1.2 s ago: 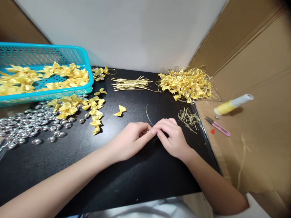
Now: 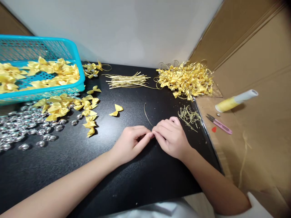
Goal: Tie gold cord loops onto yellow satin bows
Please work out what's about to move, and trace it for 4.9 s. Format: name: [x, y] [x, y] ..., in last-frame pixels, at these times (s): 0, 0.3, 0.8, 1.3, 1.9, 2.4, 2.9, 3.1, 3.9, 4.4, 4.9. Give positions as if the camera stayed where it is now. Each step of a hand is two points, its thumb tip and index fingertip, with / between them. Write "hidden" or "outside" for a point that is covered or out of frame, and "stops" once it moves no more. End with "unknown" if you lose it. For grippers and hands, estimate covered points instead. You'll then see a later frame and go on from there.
gold cord: [152, 133] [150, 129] [151, 135] [148, 131] [149, 132] [149, 133] hidden hidden hidden [150, 131] [146, 129]
left hand: [152, 136]/[152, 143] [151, 135]/[150, 145] [148, 134]/[150, 144] [145, 131]/[148, 141] [147, 132]/[150, 142] [145, 133]/[147, 145] [145, 128]/[149, 138] [144, 126]/[147, 135] [147, 134]/[149, 144] [148, 130]/[150, 139] [152, 133]/[149, 135]
right hand: [153, 131]/[154, 136] [153, 131]/[150, 131] [152, 137]/[154, 139] [153, 135]/[156, 132] [151, 134]/[150, 135] [151, 132]/[155, 137] [152, 129]/[149, 132] [152, 132]/[144, 127] [149, 131]/[146, 133] [152, 131]/[154, 134] [151, 131]/[156, 131]

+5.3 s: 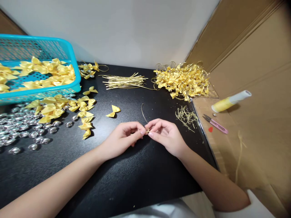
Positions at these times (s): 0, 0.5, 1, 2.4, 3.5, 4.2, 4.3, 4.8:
gold cord: [147, 131] [145, 133] [141, 132] [141, 133] hidden [148, 132] [148, 132] [152, 133]
right hand: [149, 135]/[153, 135] [148, 136]/[154, 134] [148, 137]/[153, 135] [145, 139]/[152, 137] [144, 135]/[151, 130] [147, 135]/[153, 127] [147, 134]/[153, 127] [148, 137]/[150, 131]

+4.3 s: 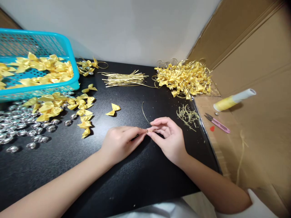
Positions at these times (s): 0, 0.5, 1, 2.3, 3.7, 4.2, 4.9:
gold cord: [148, 131] [152, 133] [152, 132] [149, 130] [147, 145] [147, 146] [142, 147]
pink thread snips: [218, 124] [218, 124] [218, 124] [218, 124] [218, 124] [216, 121] [166, 137]
thin steel needle: hidden hidden hidden hidden [153, 130] [155, 131] [147, 128]
left hand: [144, 134]/[145, 134] [145, 135]/[144, 136] [146, 134]/[144, 136] [144, 133]/[145, 135] [149, 132]/[151, 141] [150, 134]/[152, 141] [151, 138]/[153, 143]
right hand: [148, 133]/[154, 126] [149, 136]/[151, 130] [149, 135]/[150, 132] [152, 132]/[150, 129] [185, 122]/[183, 120] [215, 122]/[215, 122] [169, 139]/[164, 140]

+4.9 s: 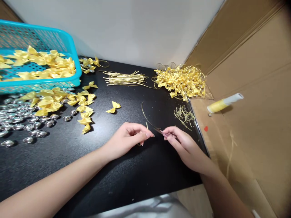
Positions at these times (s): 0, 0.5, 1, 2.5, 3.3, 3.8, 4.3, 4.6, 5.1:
gold cord: [141, 143] [138, 143] [137, 145] [136, 133] [148, 161] [149, 150] [149, 149] [148, 150] [147, 151]
pink thread snips: [165, 134] [157, 138] [157, 137] [202, 128] stops
yellow satin bow: [114, 108] [114, 108] [114, 108] [114, 108] [114, 108] [113, 108] [138, 116] [144, 126] [142, 126]
thin steel needle: [147, 125] [150, 129] [148, 125] [144, 118] [155, 117] [152, 119] [148, 121] hidden hidden
left hand: [150, 135]/[152, 140] [145, 134]/[147, 143] [146, 134]/[147, 144] [136, 114]/[137, 121] [148, 191]/[152, 193] [117, 112]/[110, 110] [139, 115]/[137, 120] [143, 127]/[142, 122] [144, 132]/[140, 129]
right hand: [167, 136]/[162, 138] [160, 140]/[155, 141] [158, 137]/[154, 140] [179, 142]/[174, 138] [152, 123]/[153, 131] [152, 121]/[146, 115] [151, 127]/[157, 139] [148, 133]/[157, 145] [147, 135]/[154, 148]

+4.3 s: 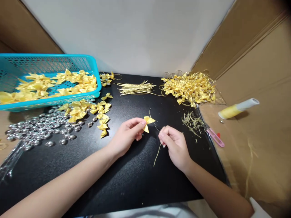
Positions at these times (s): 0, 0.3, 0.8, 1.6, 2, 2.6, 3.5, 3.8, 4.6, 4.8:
gold cord: [158, 154] [157, 155] [156, 156] [156, 157] [156, 158] [156, 157] [155, 159] stops
yellow satin bow: [147, 123] [152, 132] [151, 132] [150, 134] [151, 135] [150, 134] [149, 133] [149, 131] [149, 134] [149, 134]
left hand: [148, 122]/[146, 126] [152, 133]/[151, 128] [153, 138]/[149, 134] [153, 139]/[143, 139] [153, 140]/[145, 141] [152, 139]/[144, 140] [151, 138]/[145, 140] [150, 137]/[145, 134] [150, 137]/[144, 140] [150, 138]/[145, 140]
right hand: [159, 133]/[165, 145] [157, 139]/[165, 151] [155, 141]/[162, 153] [155, 142]/[164, 152] [155, 142]/[164, 151] [155, 142]/[162, 152] stops

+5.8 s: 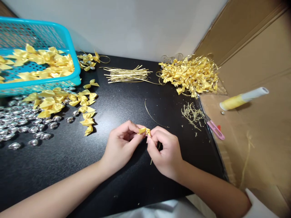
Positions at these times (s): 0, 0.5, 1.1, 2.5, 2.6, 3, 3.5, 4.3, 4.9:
gold cord: [151, 161] [151, 162] [151, 162] [154, 155] [154, 155] [152, 149] [166, 121] [152, 125] [153, 127]
small silver bell: [70, 120] [70, 120] [70, 120] [70, 120] [70, 120] [70, 120] [70, 120] [76, 114] [140, 133]
thin steel needle: hidden hidden hidden hidden hidden [157, 129] [191, 110] [156, 125] [145, 137]
left hand: [145, 134]/[140, 138] [145, 134]/[141, 138] [145, 136]/[142, 139] [146, 135]/[154, 129] [146, 135]/[153, 129] [146, 131]/[149, 129] [141, 130]/[148, 129] [67, 118]/[71, 120] [143, 134]/[145, 130]
right hand: [151, 139]/[158, 151] [150, 140]/[159, 153] [150, 139]/[158, 150] [151, 131]/[150, 131] [150, 130]/[149, 132] [162, 128]/[162, 134] [199, 109]/[201, 109] [161, 128]/[164, 124] [147, 140]/[144, 141]

